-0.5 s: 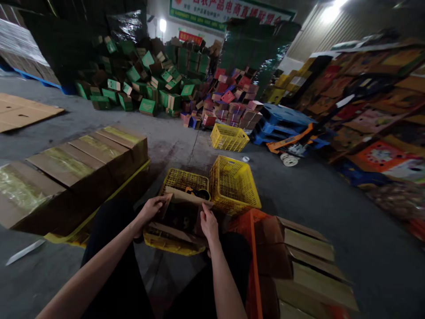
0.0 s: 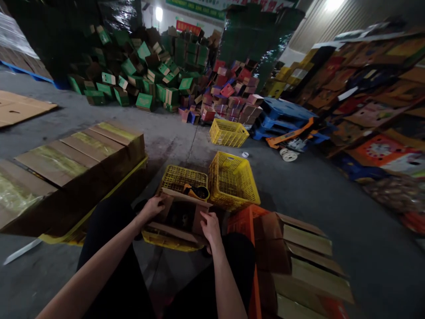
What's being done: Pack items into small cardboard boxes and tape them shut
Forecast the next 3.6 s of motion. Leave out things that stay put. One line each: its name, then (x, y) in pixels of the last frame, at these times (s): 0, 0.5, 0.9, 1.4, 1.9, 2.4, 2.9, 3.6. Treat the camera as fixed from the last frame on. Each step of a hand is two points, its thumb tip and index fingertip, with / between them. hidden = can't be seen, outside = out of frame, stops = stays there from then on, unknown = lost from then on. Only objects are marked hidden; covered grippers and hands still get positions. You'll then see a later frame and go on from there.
left hand: (163, 206)/(168, 198) (166, 203)/(168, 200) (165, 191)/(166, 199) (159, 207)/(159, 194) (158, 208)/(162, 195) (158, 208)/(162, 196) (157, 208)/(161, 194) (159, 206)/(163, 202)
right hand: (203, 220)/(200, 212) (202, 243)/(201, 220) (201, 225)/(202, 221) (200, 222)/(206, 211) (208, 213)/(211, 206) (208, 215)/(206, 216) stops

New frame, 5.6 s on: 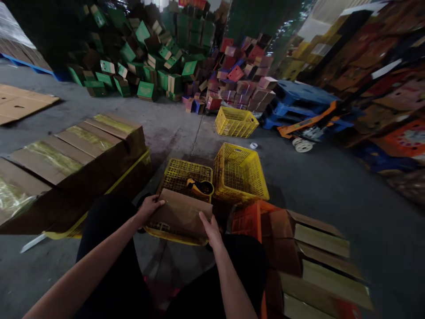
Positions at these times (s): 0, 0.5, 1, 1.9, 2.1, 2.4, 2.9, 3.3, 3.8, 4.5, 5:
small brown cardboard box: (183, 214) (184, 215) (184, 215) (178, 205) (180, 207) (181, 210) (182, 209) (184, 212) (183, 212) (185, 212) (178, 212)
left hand: (166, 201)/(165, 198) (168, 204)/(166, 197) (168, 204)/(165, 198) (171, 201)/(167, 193) (170, 202)/(167, 192) (171, 202)/(168, 192) (172, 201)/(165, 190) stops

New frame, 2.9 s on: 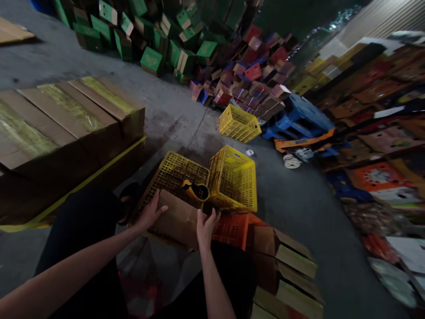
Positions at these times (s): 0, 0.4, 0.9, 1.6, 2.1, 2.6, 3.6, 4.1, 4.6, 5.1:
small brown cardboard box: (177, 219) (178, 223) (179, 226) (181, 226) (171, 235) (175, 228) (158, 225) (105, 230) stops
yellow-orange tape dispenser: (196, 191) (196, 191) (196, 191) (196, 191) (196, 191) (196, 190) (185, 206) (187, 209) (188, 211) (181, 210)
left hand: (166, 204)/(159, 188) (166, 205)/(156, 190) (167, 204)/(157, 190) (170, 205)/(165, 202) unknown
right hand: (205, 211)/(214, 210) (204, 216)/(207, 219) unknown

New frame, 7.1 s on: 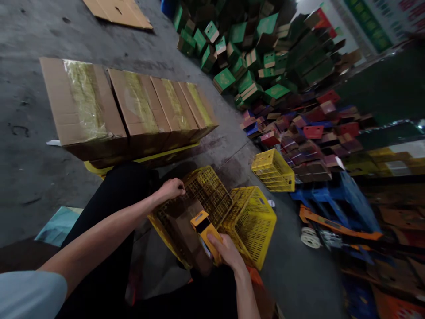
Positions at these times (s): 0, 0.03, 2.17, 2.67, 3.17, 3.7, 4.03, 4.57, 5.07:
small brown cardboard box: (189, 233) (189, 233) (194, 241) (197, 242) (198, 243) (199, 243) (205, 245) (215, 249) (226, 258)
left hand: (183, 192)/(184, 192) (182, 192)/(183, 192) (186, 201)/(185, 196) (189, 207)/(192, 206) unknown
right hand: (208, 234)/(209, 247) (208, 233)/(208, 247) (203, 223)/(205, 238) (204, 225)/(204, 238) stops

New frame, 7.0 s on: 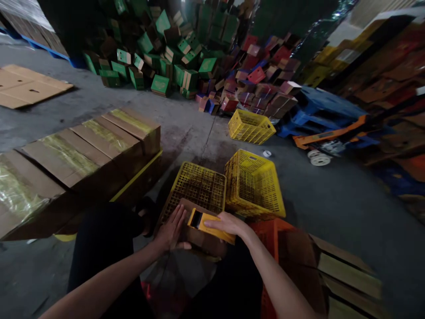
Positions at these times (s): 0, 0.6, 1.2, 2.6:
small brown cardboard box: (197, 233) (203, 236) (205, 237) (205, 242)
yellow-orange tape dispenser: (210, 226) (212, 231) (221, 233) (227, 239)
left hand: (191, 248)/(186, 211) (192, 245)/(192, 216) (193, 247)/(194, 216) (198, 254)/(202, 221)
right hand: (207, 222)/(215, 233) (207, 226)/(215, 237) (216, 231)/(225, 241) (222, 236)/(227, 244)

